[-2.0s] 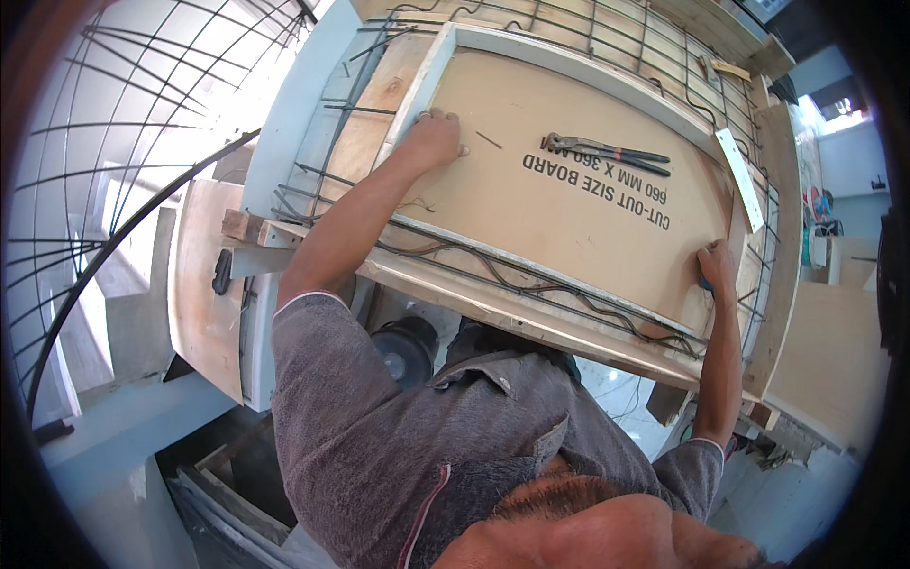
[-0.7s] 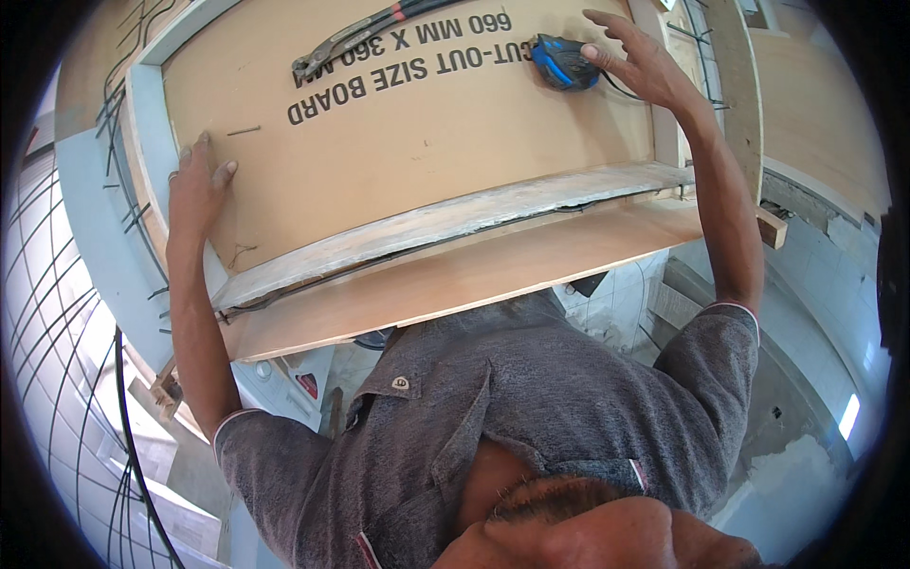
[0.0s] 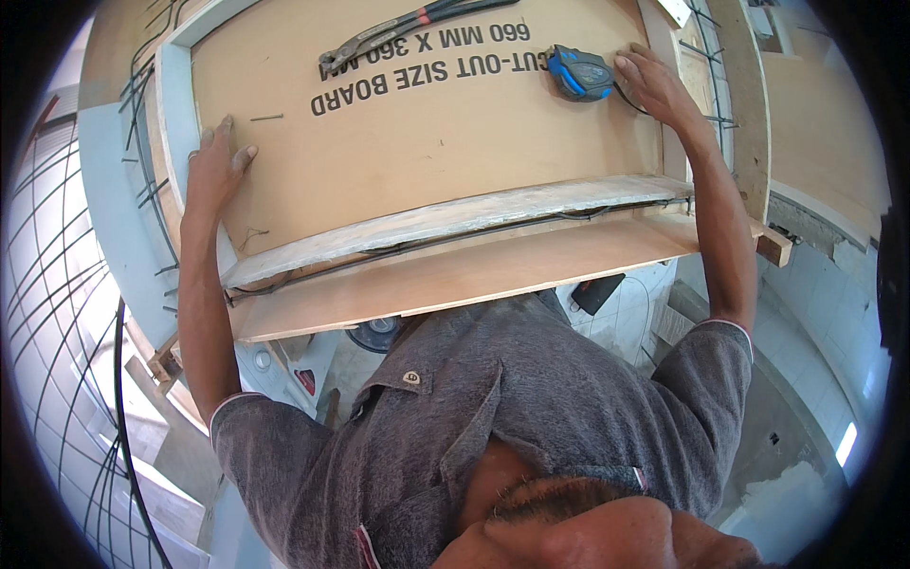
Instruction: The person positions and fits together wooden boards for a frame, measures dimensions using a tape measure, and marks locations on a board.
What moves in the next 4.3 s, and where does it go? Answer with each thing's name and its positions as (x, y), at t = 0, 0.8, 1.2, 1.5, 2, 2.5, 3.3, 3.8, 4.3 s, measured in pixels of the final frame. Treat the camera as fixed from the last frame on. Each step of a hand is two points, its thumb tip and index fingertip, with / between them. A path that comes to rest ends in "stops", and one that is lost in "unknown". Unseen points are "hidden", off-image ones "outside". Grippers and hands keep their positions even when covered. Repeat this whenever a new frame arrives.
white rectangular wooden frame: (427, 107) (420, 87) (415, 92) (411, 79) (418, 81) (418, 81) (429, 97) stops
left hand: (247, 148)/(226, 117) (254, 145)/(230, 115) (259, 141)/(233, 112) (264, 140)/(236, 111) (252, 143)/(225, 116) (189, 236)/(169, 227) (201, 247)/(192, 247) stops
right hand: (623, 60)/(624, 57) (645, 74)/(629, 53) (652, 71)/(633, 51) (648, 71)/(631, 50) (671, 82)/(665, 55) (693, 166)/(702, 147) (689, 197)/(692, 155) stops

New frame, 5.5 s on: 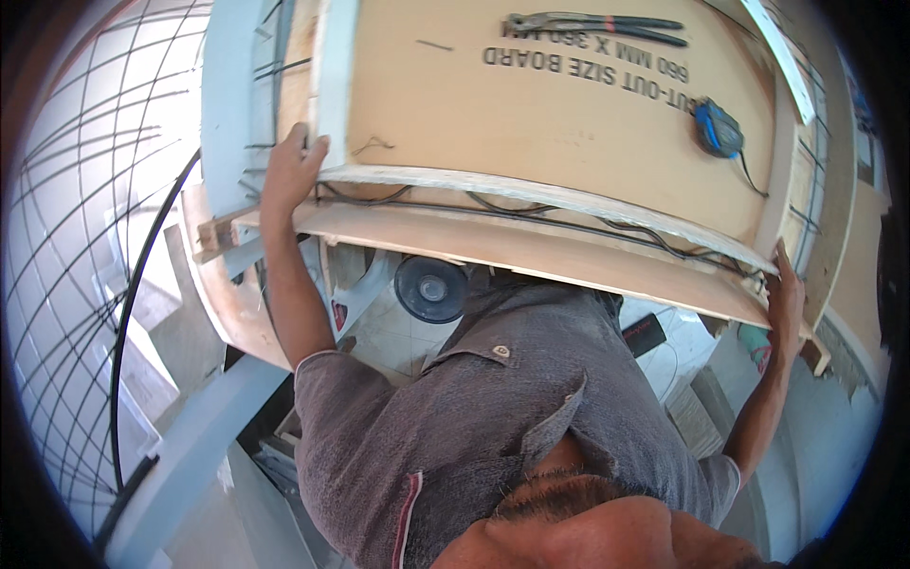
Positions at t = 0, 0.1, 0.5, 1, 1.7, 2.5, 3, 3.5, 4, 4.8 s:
white rectangular wooden frame: (572, 83) (569, 78) (560, 84) (584, 93) (595, 95) (591, 85) (574, 71) (575, 68) (574, 68) (586, 62)
left hand: (325, 138)/(307, 143) (327, 138)/(308, 143) (329, 137)/(312, 141) (351, 143)/(326, 115) (388, 180)/(384, 170) (401, 180)/(395, 151) (344, 103)/(312, 92) (337, 102)/(318, 98) (336, 109)/(315, 101) (360, 116)/(332, 70)
right hand: (772, 279)/(782, 241) (774, 279)/(782, 241) (774, 280)/(781, 240) (775, 277)/(789, 244) (771, 273)/(773, 261) (774, 271)/(779, 254) (774, 273)/(777, 256) (775, 269)/(777, 257) (773, 277)/(776, 261) (826, 307)/(828, 299)

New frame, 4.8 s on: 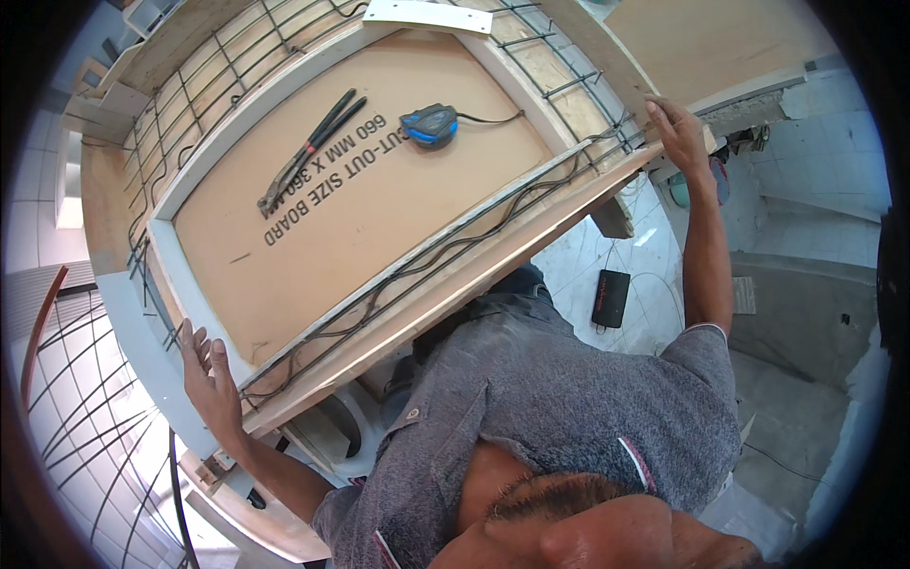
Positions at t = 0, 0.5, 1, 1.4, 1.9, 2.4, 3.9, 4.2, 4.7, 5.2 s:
white rectangular wooden frame: (348, 192) (348, 192) (348, 192) (348, 192) (348, 192) (348, 192) (348, 192) (348, 192) (331, 196) (330, 186)
left hand: (215, 341)/(188, 323) (573, 104)/(557, 64) (553, 90)/(546, 76) (540, 82)/(541, 62) (537, 80)/(538, 60) (550, 82)/(556, 55) (195, 306)/(192, 307) (186, 306)/(180, 304) (202, 303)/(172, 284) (200, 301)/(172, 285)
right hand: (651, 108)/(650, 101) (726, 100)/(720, 86) (690, 112)/(676, 107) (687, 117)/(674, 113) (685, 114)/(673, 110) (689, 106)/(675, 101) (698, 98)/(695, 96) (697, 99)/(693, 96) (697, 101)/(694, 97) (699, 107)/(695, 103)

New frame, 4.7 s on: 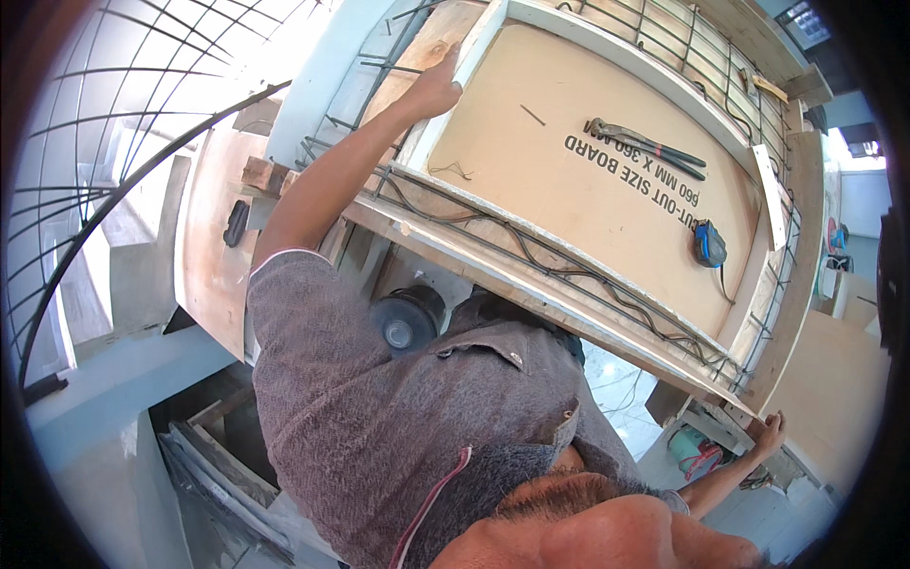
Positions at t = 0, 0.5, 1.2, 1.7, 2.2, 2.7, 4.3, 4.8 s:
left hand: (455, 87)/(452, 43) (453, 83)/(450, 43) (448, 80)/(447, 41) (459, 82)/(451, 44) (464, 85)/(452, 45) (468, 81)/(458, 37) (484, 327)/(497, 366) (487, 325)/(494, 368)

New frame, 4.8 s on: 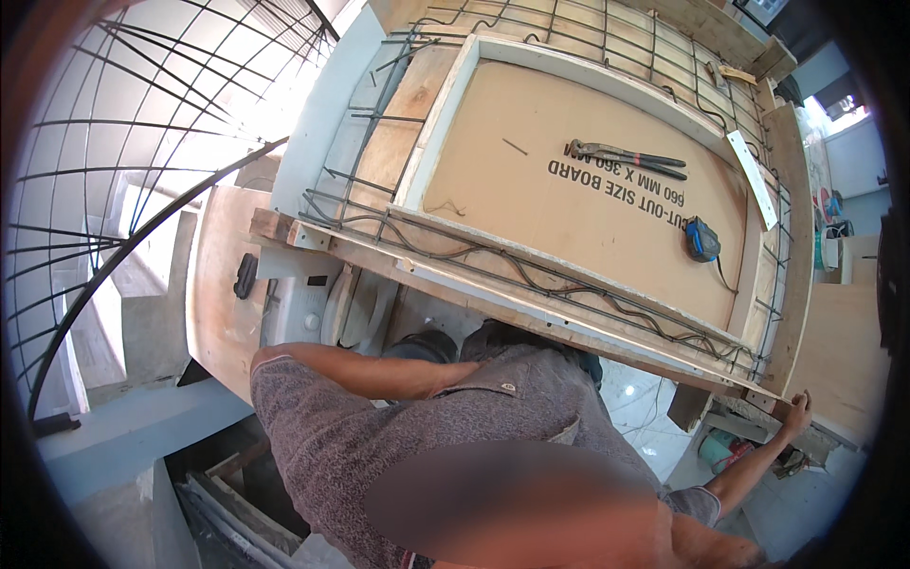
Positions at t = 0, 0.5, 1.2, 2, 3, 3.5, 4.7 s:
left hand: (496, 354)/(509, 395) (497, 358)/(504, 402) (492, 363)/(490, 409) (541, 387)/(501, 416) (684, 459)/(677, 444) (692, 414)/(679, 410) (756, 387)/(742, 384)
right hand: (805, 394)/(805, 389) (805, 393)/(805, 389) (805, 395)/(806, 390) (800, 406)/(802, 402) (616, 511)/(615, 509) (708, 467)/(704, 464) (744, 328)/(740, 327)

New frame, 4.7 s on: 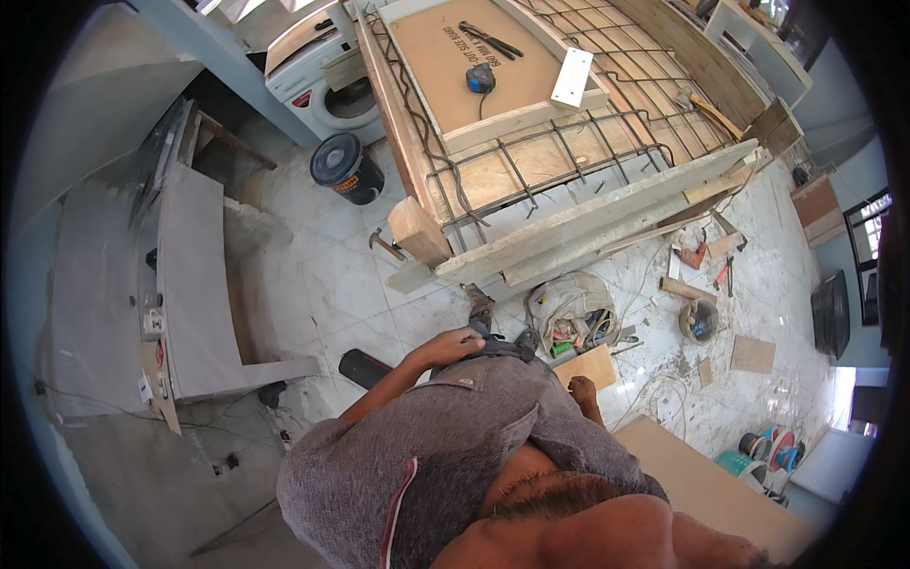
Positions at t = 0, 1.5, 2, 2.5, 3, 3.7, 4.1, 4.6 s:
left hand: (484, 344)/(481, 341) (471, 325)/(471, 329) (437, 320)/(444, 320) (389, 323)/(394, 324) (412, 322)/(411, 324) (458, 360)/(453, 361) (487, 333)/(484, 332) (503, 328)/(500, 327)
right hand: (572, 381)/(570, 379) (588, 341)/(587, 338) (554, 360)/(554, 357) (538, 330)/(540, 328) (537, 337)/(540, 334) (589, 342)/(587, 340) (600, 348)/(597, 348) (611, 344)/(610, 340)

